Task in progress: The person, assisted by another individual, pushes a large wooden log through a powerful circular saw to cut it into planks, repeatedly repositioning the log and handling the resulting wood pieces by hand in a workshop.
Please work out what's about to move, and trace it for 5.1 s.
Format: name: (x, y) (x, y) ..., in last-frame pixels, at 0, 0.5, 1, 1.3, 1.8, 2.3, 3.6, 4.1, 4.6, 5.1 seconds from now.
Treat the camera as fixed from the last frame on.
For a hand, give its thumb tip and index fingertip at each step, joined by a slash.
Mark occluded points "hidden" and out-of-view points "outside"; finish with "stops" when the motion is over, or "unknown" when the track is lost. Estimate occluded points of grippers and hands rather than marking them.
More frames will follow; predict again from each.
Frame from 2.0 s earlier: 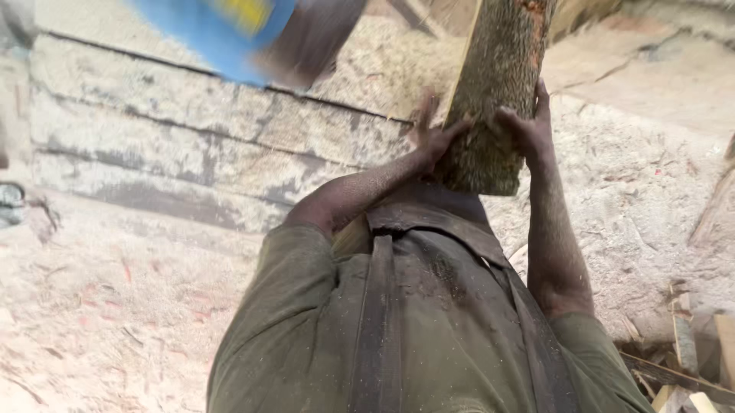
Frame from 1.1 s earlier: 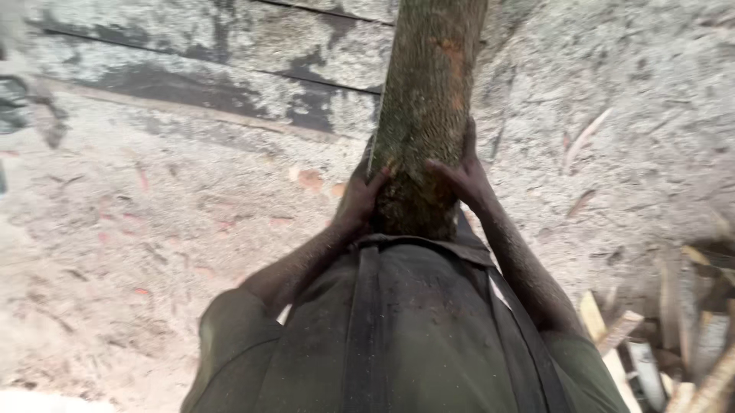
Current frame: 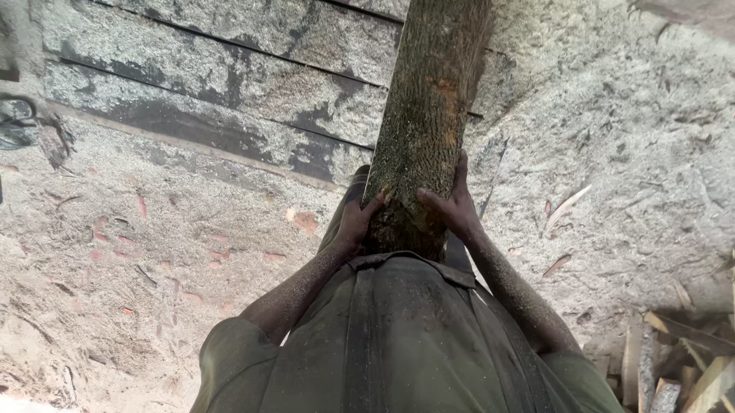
narrow bark-covered log slab: (427, 128) (453, 57) outside outside outside outside hidden hidden hidden hidden
left hand: (380, 197)/(381, 204) (401, 133)/(396, 136) (419, 43)/(410, 51) outside/(426, 23) outside outside outside outside outside outside
right hand: (420, 195)/(468, 152) (445, 127)/(494, 87) (476, 19)/outside outside outside outside outside outside outside/(718, 27) outside

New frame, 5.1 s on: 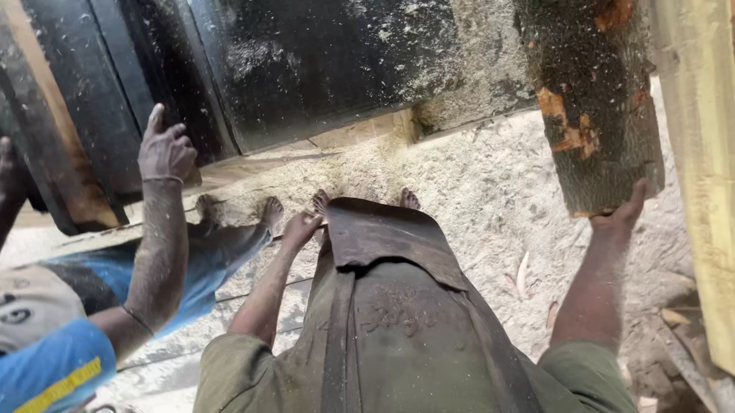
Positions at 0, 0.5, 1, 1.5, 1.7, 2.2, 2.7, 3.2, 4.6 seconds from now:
wide bark-covered log with orange patches: (595, 98) (423, 115) (437, 82) (430, 102) (437, 75) (443, 49) (443, 83) (396, 133) (419, 128)
left hand: (325, 216)/(315, 216) (385, 180)/(372, 169) (373, 214)/(371, 207) (384, 168)/(387, 155) (405, 160)/(380, 153) (416, 156)/(402, 156) (404, 161)/(402, 160) (353, 229)/(346, 221) (397, 229)/(401, 217)
right hand: (654, 175)/(638, 163) (451, 214)/(430, 208) (474, 173)/(477, 173) (468, 156)/(472, 161) (470, 157)/(469, 153) (475, 154)/(465, 159) (469, 154)/(470, 169) (412, 234)/(410, 231) (456, 204)/(446, 190)

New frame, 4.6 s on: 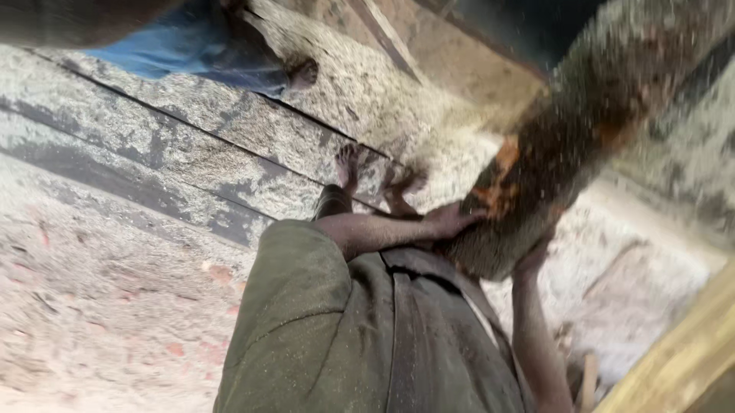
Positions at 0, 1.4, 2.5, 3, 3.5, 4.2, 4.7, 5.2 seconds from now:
wide bark-covered log with orange patches: (568, 143) (354, 307) outside outside outside outside (300, 399) (325, 352)
left hand: (486, 214)/(474, 201) (289, 343)/(286, 321) outside outside outside outside outside (272, 400)/(276, 373)
right hand: (555, 233)/(538, 211) (359, 354)/(355, 333) outside outside outside outside outside (334, 393)/(336, 376)

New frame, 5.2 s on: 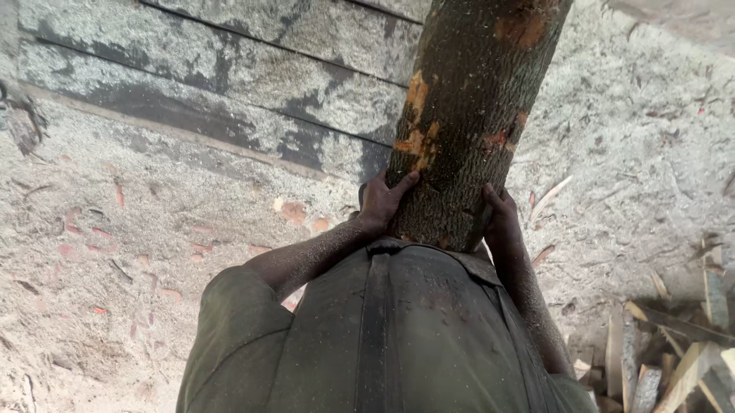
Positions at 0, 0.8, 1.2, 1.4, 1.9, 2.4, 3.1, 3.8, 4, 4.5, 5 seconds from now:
wide bark-covered log with orange patches: (473, 115) outside outside outside outside outside outside outside outside outside outside
left hand: (416, 178)/(406, 179) (466, 29)/(444, 48) outside outside outside outside outside outside outside outside outside
right hand: (489, 186)/(481, 182) (539, 66)/(528, 69) outside outside outside outside outside outside outside outside outside

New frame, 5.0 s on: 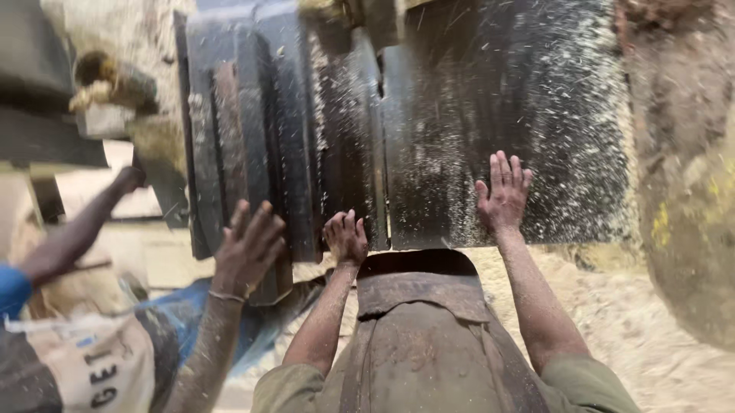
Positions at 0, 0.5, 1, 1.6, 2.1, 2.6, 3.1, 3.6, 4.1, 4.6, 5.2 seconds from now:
wide bark-covered log with orange patches: (431, 59) (449, 36) (444, 187) outside outside outside outside outside outside outside (385, 398)
left hand: (362, 220)/(354, 210) (357, 218)/(348, 209) (409, 238)/(393, 234) outside outside outside outside outside outside outside outside
right hand: (479, 182)/(495, 158) (486, 98)/(518, 69) (449, 246)/(486, 217) outside outside outside outside outside outside outside outside/(429, 405)

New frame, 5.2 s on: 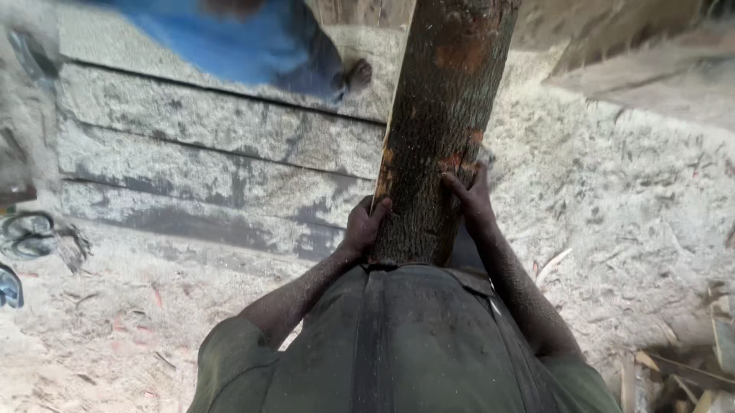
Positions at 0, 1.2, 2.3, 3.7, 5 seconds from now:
wide bark-covered log with orange patches: (439, 132) outside hidden hidden hidden
thick log with yellow patches: hidden outside (641, 32) outside outside
left hand: (387, 197)/(385, 198) (458, 126)/(440, 130) (526, 58)/(502, 78) (599, 14)/outside (670, 76)/(635, 88)
right hand: (447, 177)/(480, 159) (611, 124)/(628, 111) (646, 134)/(592, 124) outside outside/(721, 114)

